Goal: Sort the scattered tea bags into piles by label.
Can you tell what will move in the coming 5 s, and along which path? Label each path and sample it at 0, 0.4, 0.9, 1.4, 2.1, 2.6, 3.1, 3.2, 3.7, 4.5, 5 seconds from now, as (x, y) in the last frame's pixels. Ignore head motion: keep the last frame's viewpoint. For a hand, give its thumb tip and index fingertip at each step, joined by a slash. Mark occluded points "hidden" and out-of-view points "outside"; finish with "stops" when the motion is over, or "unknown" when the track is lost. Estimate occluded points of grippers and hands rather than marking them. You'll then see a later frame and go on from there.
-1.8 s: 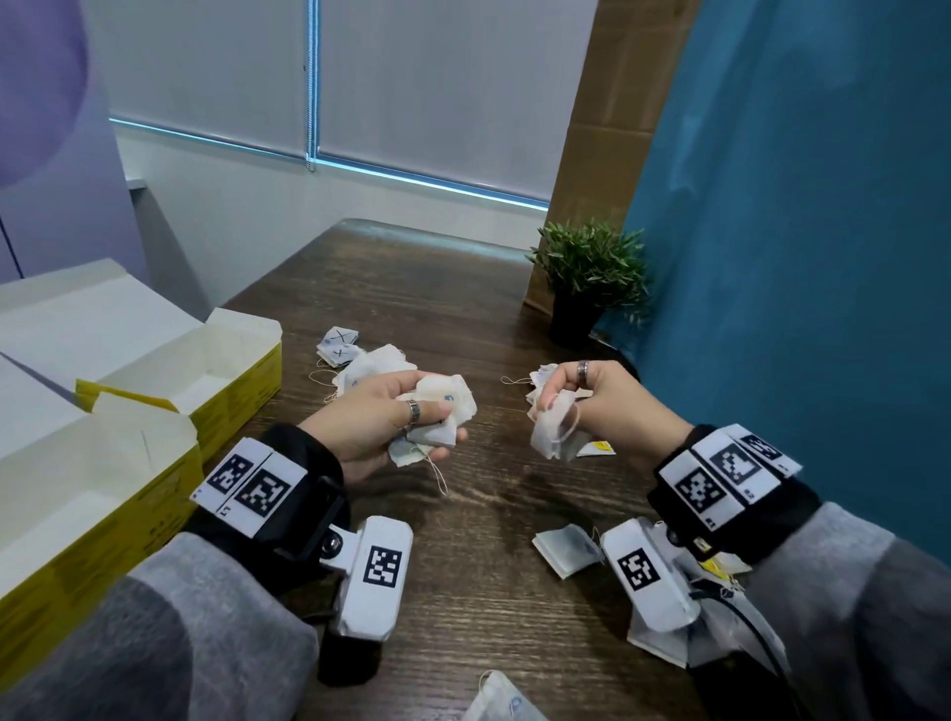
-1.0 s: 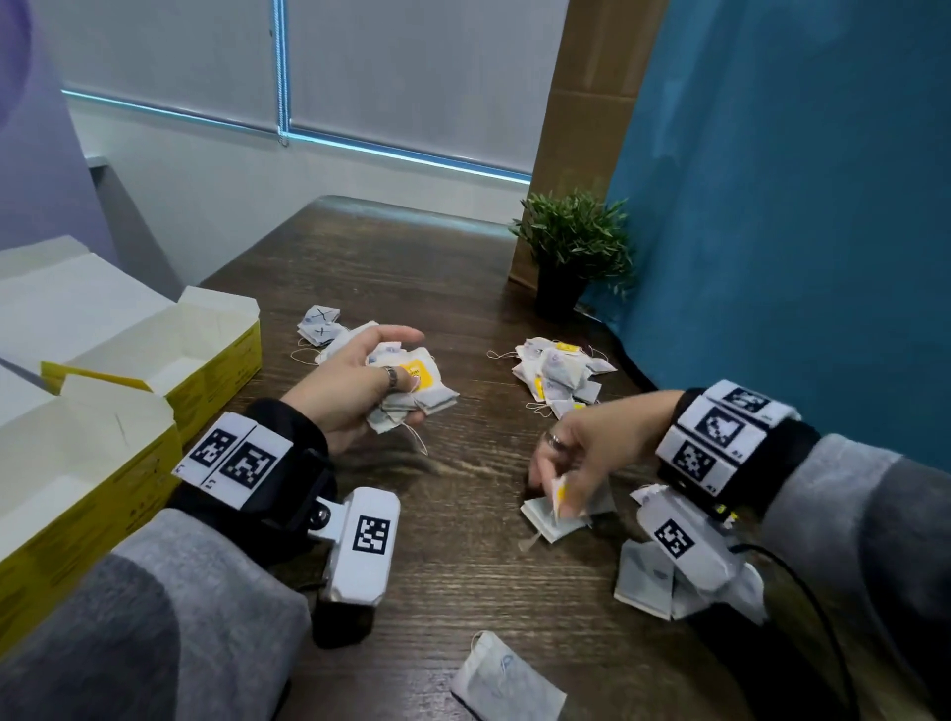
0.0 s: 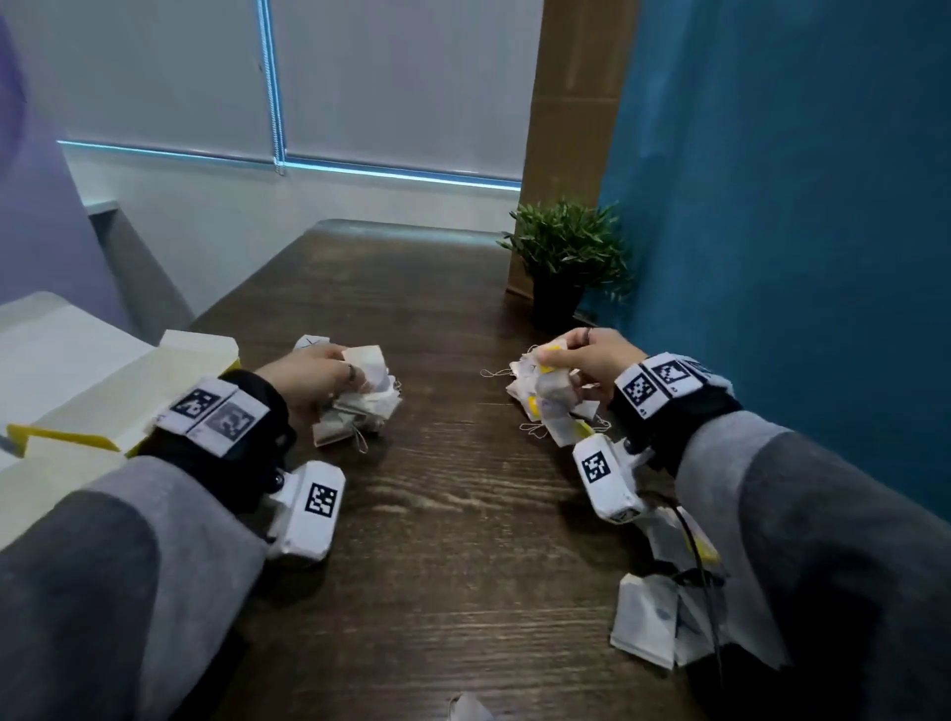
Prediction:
bunch of white tea bags: (357, 401) (361, 410) (325, 441) (325, 441) hidden hidden hidden hidden hidden hidden hidden
tea bag with yellow tag: (554, 379) (568, 395) hidden hidden hidden hidden hidden hidden hidden hidden hidden
tea bag with blue mark: (471, 709) (471, 709) (471, 709) (456, 672) (415, 431) (426, 404) (434, 416) (431, 422) (418, 395) (398, 355) (411, 356)
tea bag with pink mark: hidden hidden (748, 616) (748, 616) (544, 561) (574, 511) (490, 420) (477, 418) (451, 368) (450, 411) (464, 396)
tea bag with yellow tag: hidden hidden hidden hidden (482, 527) (518, 513) (502, 470) (453, 469) (452, 449) (408, 407) (416, 426)
left hand: (361, 386)/(379, 368) (355, 393)/(365, 358) outside/(551, 638) (451, 694)/(468, 648) (382, 437)/(418, 410) (421, 410)/(434, 384) (456, 430)/(462, 408) (465, 436)/(474, 402) (458, 479)/(464, 417) (416, 418)/(413, 334) (396, 425)/(424, 339)
right hand: (531, 361)/(549, 357) (558, 377)/(576, 375) (643, 487)/(657, 481) (543, 565)/(557, 542) (528, 575)/(532, 535) (557, 498)/(561, 487) (478, 402)/(478, 390) (464, 398)/(461, 386) (465, 368)/(437, 352) (458, 399)/(451, 403) (457, 374)/(459, 377)

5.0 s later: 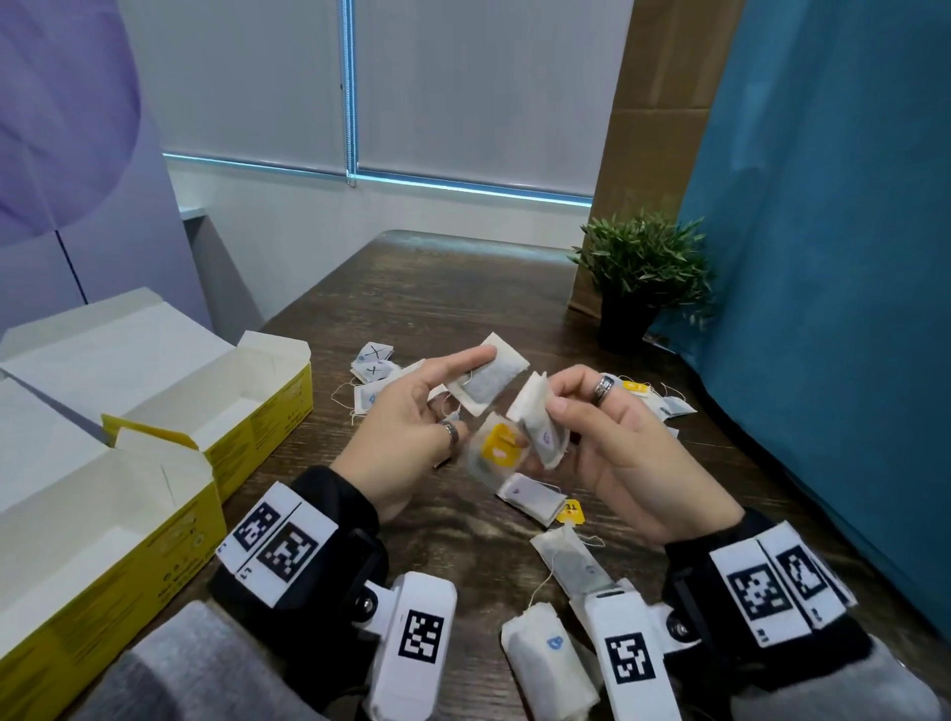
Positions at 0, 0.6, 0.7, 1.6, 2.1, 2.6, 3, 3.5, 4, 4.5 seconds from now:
tea bag with blue mark: (487, 373) (493, 424) (493, 411) (464, 400) (464, 426) (549, 599) (531, 630) (484, 407) (405, 364) (380, 363)
tea bag with pink mark: (539, 419) (566, 415) (567, 414) (634, 423) hidden hidden hidden hidden hidden hidden
tea bag with yellow tag: (493, 450) (518, 455) (518, 454) (650, 469) hidden hidden hidden hidden hidden hidden
pink-marked tea bag with yellow tag: (532, 498) (532, 498) (532, 498) (532, 498) (520, 506) (570, 473) (587, 540) (564, 532) (558, 541) (547, 528)
tea bag with blue mark: (548, 662) (548, 662) (548, 662) (548, 662) (548, 662) (548, 662) (541, 666) (446, 406) (369, 373) (349, 375)
white tea bag with string: (569, 560) (569, 560) (569, 560) (569, 560) (569, 560) (569, 560) (569, 560) (569, 560) (569, 560) (521, 568)
left hand: (467, 445)/(506, 356) (511, 471)/(528, 408) (507, 464)/(519, 391) (453, 403)/(475, 371) (453, 415)/(477, 400) (576, 601)/(582, 588) (556, 660)/(572, 619) (471, 407)/(485, 405) (390, 360)/(405, 356) (358, 383)/(384, 348)
right hand: (542, 397)/(544, 401) (556, 389)/(561, 397) (558, 393)/(564, 397) (640, 408)/(642, 398) (526, 519)/(521, 482) (569, 500)/(581, 487) (575, 575)/(568, 542) (564, 582)/(540, 532) (558, 596)/(537, 554) (538, 578)/(529, 546)

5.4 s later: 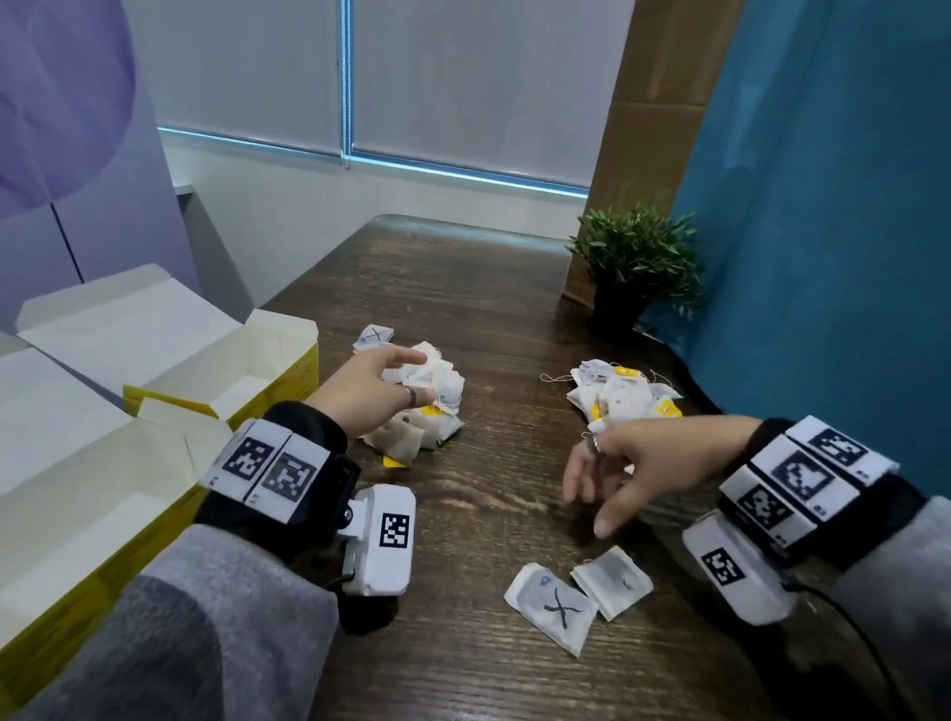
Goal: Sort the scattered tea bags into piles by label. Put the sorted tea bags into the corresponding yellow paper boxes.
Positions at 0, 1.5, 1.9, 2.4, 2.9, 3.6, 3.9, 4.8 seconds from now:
yellow Black Tea box: (230, 372) (230, 372) (230, 372) (230, 372) (230, 372) (297, 311) (420, 262) (624, 388)
tea bag with black X: (551, 607) (449, 355) (420, 371) (402, 393) (387, 417) (387, 417) (387, 417) hidden
tea bag with pink mark: (612, 581) (579, 368) (628, 385) (630, 400) hidden hidden hidden hidden
left hand: (438, 387)/(433, 353) (457, 376)/(467, 340) (421, 399)/(431, 356) (390, 398)/(411, 345) (386, 367)/(377, 316) (311, 374)/(231, 282) (369, 266)/(259, 227) (524, 387)/(557, 326)
right hand: (593, 529)/(562, 497) (579, 380)/(573, 351) (631, 409)/(624, 372) (643, 404)/(638, 405) (506, 364)/(503, 335) (340, 319)/(335, 315) (472, 299)/(465, 291) (685, 353)/(671, 358)

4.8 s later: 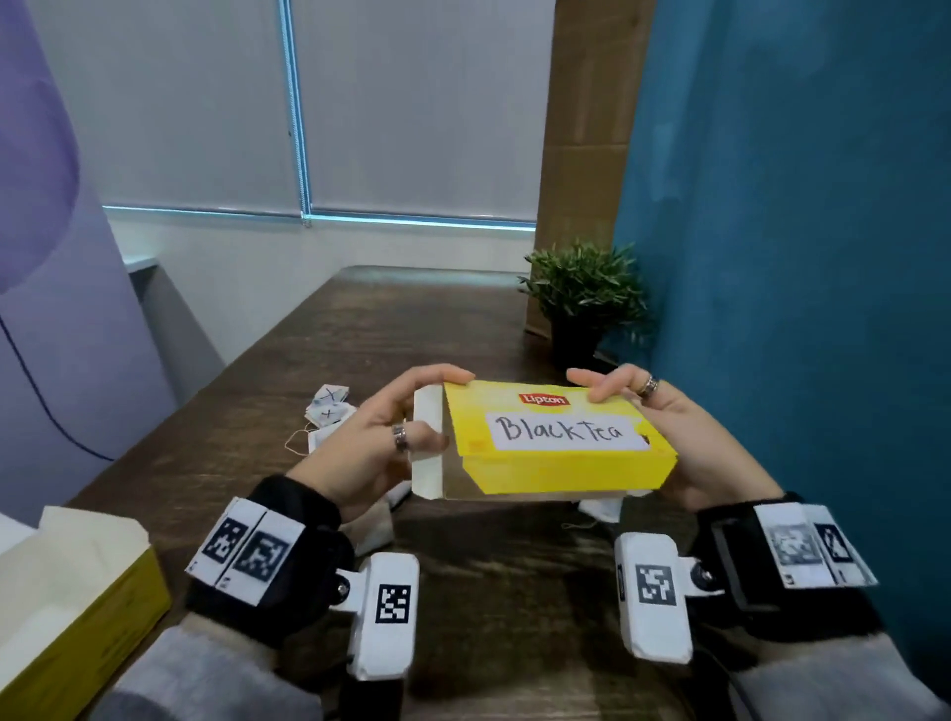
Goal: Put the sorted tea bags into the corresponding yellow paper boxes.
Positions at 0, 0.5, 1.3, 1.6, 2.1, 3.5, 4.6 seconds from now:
yellow Black Tea box: (547, 442) (522, 451) (571, 488) (569, 488) (563, 488) (570, 501) (562, 497)
handful of tea bags: hidden hidden hidden (382, 453) (389, 465) (579, 499) (576, 500)
left hand: (446, 451)/(477, 384) (425, 448)/(467, 378) (482, 471)/(487, 428) (394, 391)/(407, 384) (403, 505)/(400, 456) (598, 486)/(594, 478) (573, 506)/(564, 490)
right hand: (602, 399)/(597, 402) (583, 402)/(573, 387) (620, 415)/(617, 448) (623, 424)/(634, 457) (614, 433)/(630, 457) (617, 440)/(642, 461) (617, 439)/(623, 460)

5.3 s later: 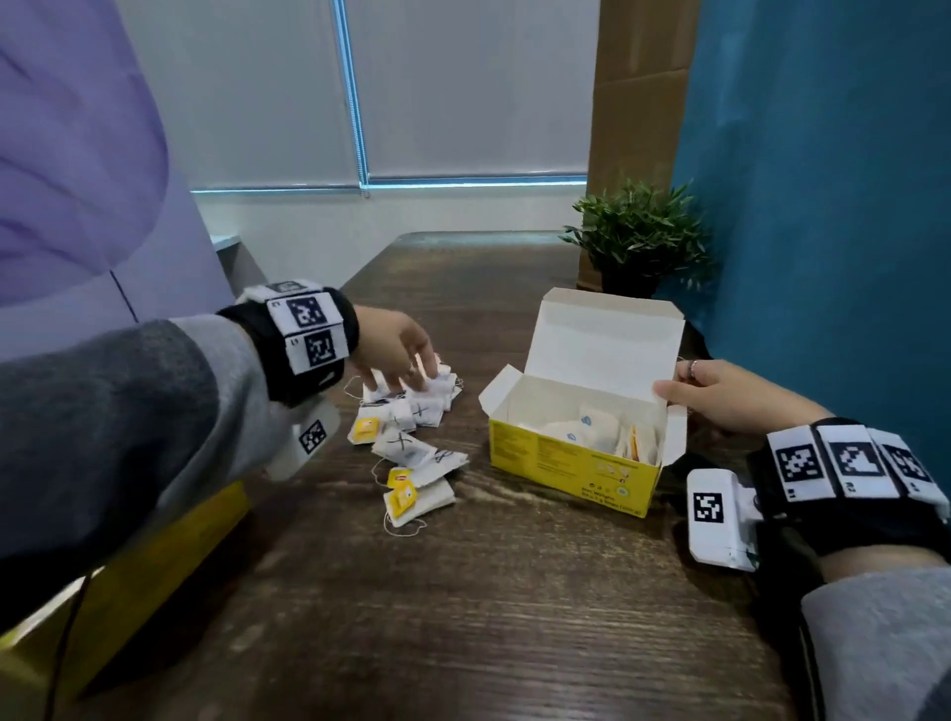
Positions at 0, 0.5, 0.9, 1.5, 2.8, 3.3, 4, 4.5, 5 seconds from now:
tea bag with blue mark: (421, 501) (421, 501) (421, 501) (445, 470) hidden hidden hidden hidden hidden
small bunch of X-marked tea bags: (416, 456) (416, 457) (427, 459) (436, 445) (557, 425) stops
tea bags with yellow tag: (377, 424) (377, 424) (377, 424) (377, 424) (377, 424) (380, 429) (404, 414) (403, 419) (543, 366)
left hand: (419, 378)/(435, 378) (412, 450)/(430, 430) (445, 457)/(444, 445) (454, 452)/(458, 423) (393, 398)/(397, 380) (393, 424)/(394, 397) (416, 416)/(440, 367) (418, 430)/(404, 398) (556, 367)/(540, 352)

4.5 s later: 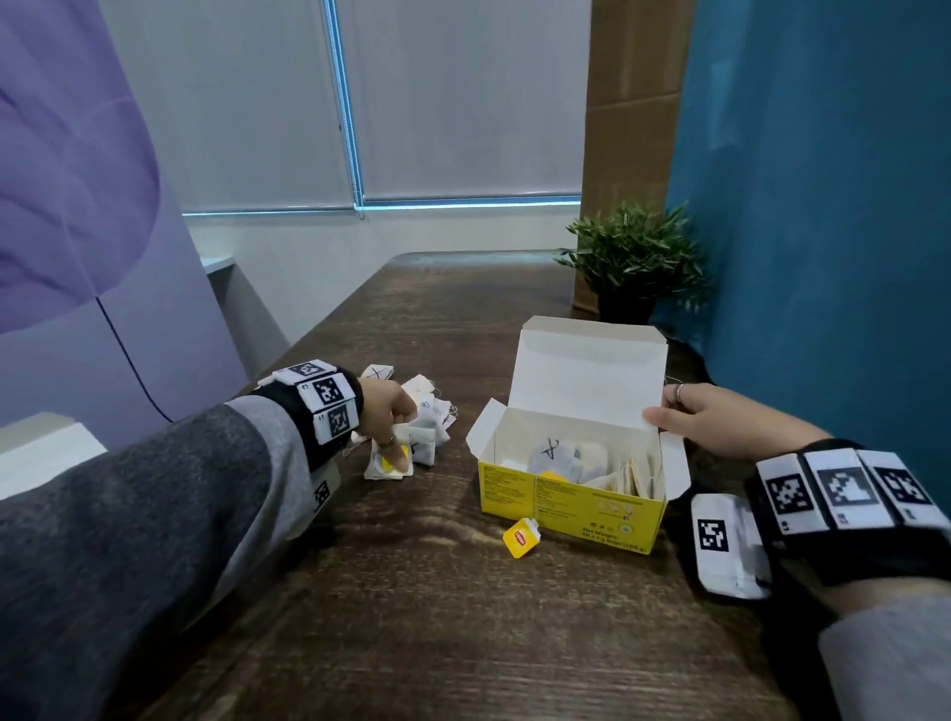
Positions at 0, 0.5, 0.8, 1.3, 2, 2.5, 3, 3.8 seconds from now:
tea bags with yellow tag: (392, 453) (538, 400) (566, 461) (583, 467) stops
blue-marked tea bags: hidden hidden hidden (373, 415) (372, 379) (551, 454) (550, 462) (550, 462)
blue-marked tea bags: hidden hidden hidden (421, 416) (421, 416) (421, 416) (421, 416) (467, 339)
left hand: (409, 463)/(394, 430) (552, 400)/(535, 383) (584, 423)/(564, 422) (379, 412)/(374, 391) (394, 382)/(378, 374) (563, 434)/(565, 413) (431, 401)/(426, 373) (475, 353)/(469, 322)

